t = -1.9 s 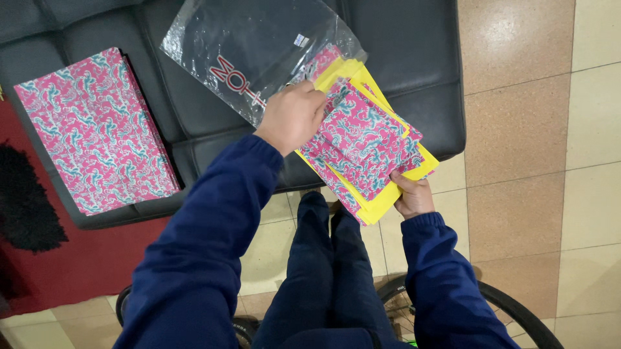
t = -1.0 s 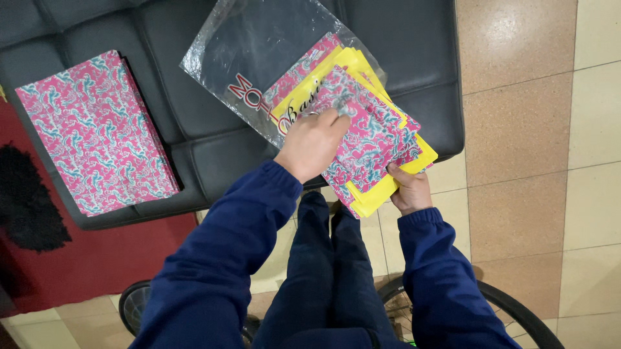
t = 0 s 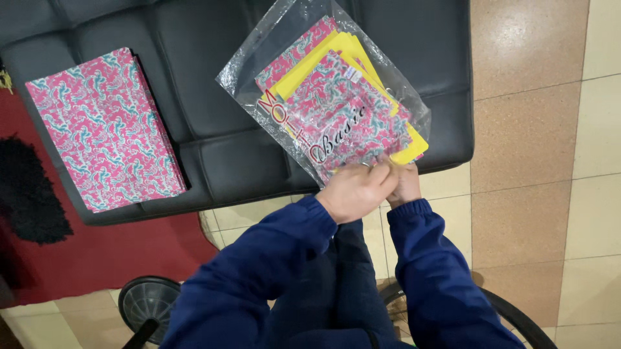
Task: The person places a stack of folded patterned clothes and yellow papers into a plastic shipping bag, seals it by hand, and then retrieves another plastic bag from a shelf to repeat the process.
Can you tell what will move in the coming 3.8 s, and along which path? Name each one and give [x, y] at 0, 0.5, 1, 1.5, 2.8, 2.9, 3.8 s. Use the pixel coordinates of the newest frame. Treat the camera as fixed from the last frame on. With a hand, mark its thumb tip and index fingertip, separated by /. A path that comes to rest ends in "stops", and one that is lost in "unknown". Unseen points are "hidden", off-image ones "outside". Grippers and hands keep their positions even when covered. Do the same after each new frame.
stack of pink patterned clothes and yellow papers: [340, 102] [322, 90] [317, 88] [315, 87] [322, 97] [323, 96] [313, 88]
left hand: [382, 177]/[393, 166] [383, 196]/[392, 192] [379, 196]/[383, 192] [368, 189]/[359, 181] [343, 186]/[338, 186] stops
right hand: [378, 157]/[386, 148] [358, 151]/[370, 145] [367, 154]/[375, 166] [365, 155]/[360, 145] [370, 159]/[386, 141] [359, 160]/[375, 141] [384, 125]/[365, 124]

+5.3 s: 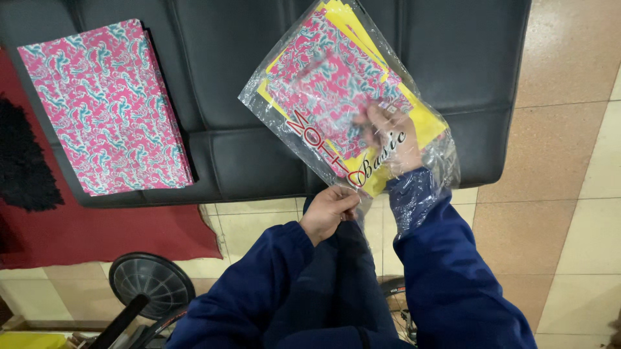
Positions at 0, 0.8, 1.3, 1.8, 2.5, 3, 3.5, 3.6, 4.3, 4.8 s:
stack of pink patterned clothes and yellow papers: [340, 94] [365, 108] [422, 118] [525, 304] [397, 87] [382, 80] [385, 78] [384, 78] [390, 75] [439, 117]
clear plastic bag printed MOTTO Basic: [344, 102] [370, 111] [430, 122] [534, 309] [401, 96] [388, 86] [391, 80] [390, 80] [398, 78] [443, 111]
left hand: [360, 195]/[355, 195] [395, 204]/[392, 205] [429, 235]/[423, 238] [414, 180]/[415, 165] [309, 163]/[309, 169] [322, 178]/[323, 171] [325, 149]/[322, 151] [324, 144]/[318, 145] [373, 154]/[379, 139] [381, 165]/[379, 167]
right hand: [367, 118]/[352, 112] [374, 239]/[398, 204] [476, 201]/[462, 194] outside [471, 201]/[451, 196] [390, 198]/[386, 188] [410, 162]/[404, 164] [408, 157]/[403, 161] [422, 145]/[417, 156] [525, 138]/[502, 126]

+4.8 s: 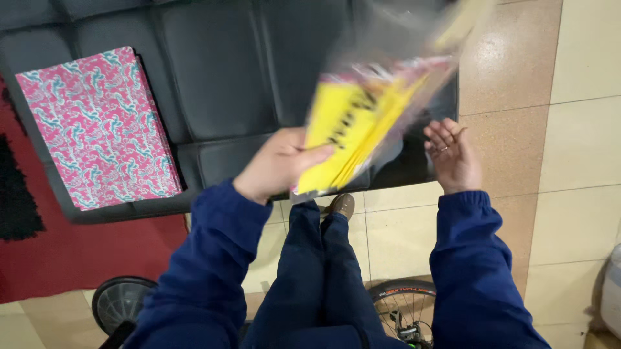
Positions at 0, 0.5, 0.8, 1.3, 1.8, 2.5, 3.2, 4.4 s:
stack of pink patterned clothes and yellow papers: [378, 107] [351, 136] [346, 138] [342, 137] [341, 133] [340, 128] [342, 139] [382, 8]
clear plastic bag printed MOTTO Basic: [380, 102] [352, 128] [348, 129] [344, 130] [343, 125] [341, 120] [344, 131] [384, 6]
left hand: [339, 147]/[339, 150] [294, 136]/[299, 136] [294, 141]/[282, 141] [286, 141]/[273, 136] [338, 150]/[325, 108] [335, 150]/[326, 106] [279, 150]/[273, 145] [299, 145]/[305, 142]
right hand: [464, 129]/[447, 121] [414, 161]/[416, 151] [399, 164]/[410, 155] [349, 175]/[351, 121] [349, 174]/[351, 121] [348, 173]/[350, 118] [404, 157]/[416, 154] [404, 74]/[395, 74]

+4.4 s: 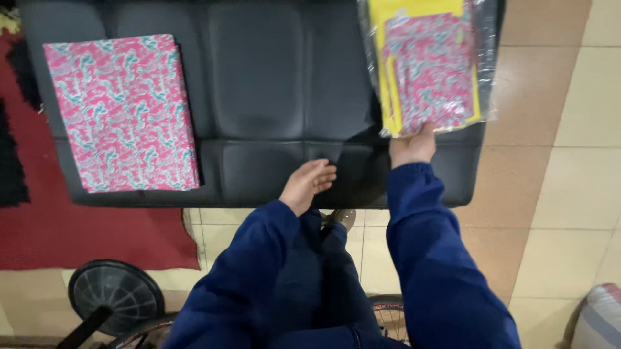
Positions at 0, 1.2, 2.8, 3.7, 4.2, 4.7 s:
stack of pink patterned clothes and yellow papers: [427, 60] outside outside outside hidden hidden
clear plastic bag printed MOTTO Basic: [428, 58] outside outside outside hidden hidden
left hand: [321, 164]/[324, 161] [311, 214]/[295, 187] [573, 261]/[558, 228] outside outside outside
right hand: [429, 118]/[419, 114] [384, 232]/[380, 227] outside outside outside outside

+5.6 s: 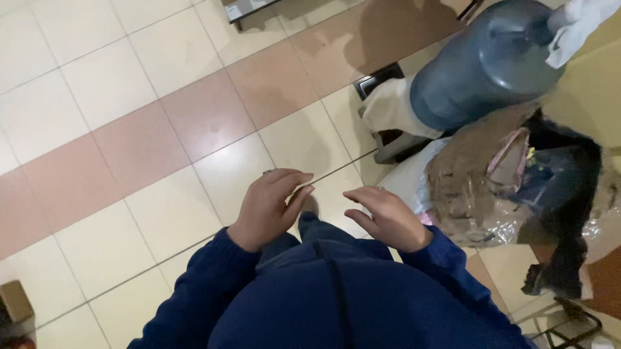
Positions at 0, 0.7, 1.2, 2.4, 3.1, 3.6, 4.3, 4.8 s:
left hand: [310, 188]/[314, 179] outside outside outside outside outside outside outside
right hand: [346, 211]/[344, 197] [352, 48]/[356, 35] outside outside outside outside outside outside

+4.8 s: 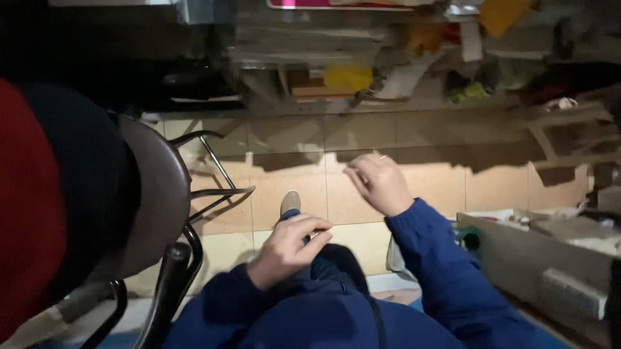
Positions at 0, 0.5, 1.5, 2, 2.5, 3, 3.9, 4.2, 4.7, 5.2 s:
clear plastic bag printed POLO: hidden hidden hidden hidden hidden hidden [307, 11] [308, 30] [307, 21] [308, 59]
left hand: [328, 235]/[330, 232] [319, 131]/[323, 126] [313, 51]/[306, 30] [312, 59]/[309, 40] [313, 59]/[306, 37] [311, 64]/[307, 39] [283, 18]/[289, 18] [299, 62]/[302, 56] [294, 58]/[296, 46] [282, 96]/[280, 98]
right hand: [345, 170]/[348, 170] [371, 98]/[370, 85] [363, 34]/[367, 24] [380, 1]/outside [336, 37]/[335, 20] outside outside outside outside outside

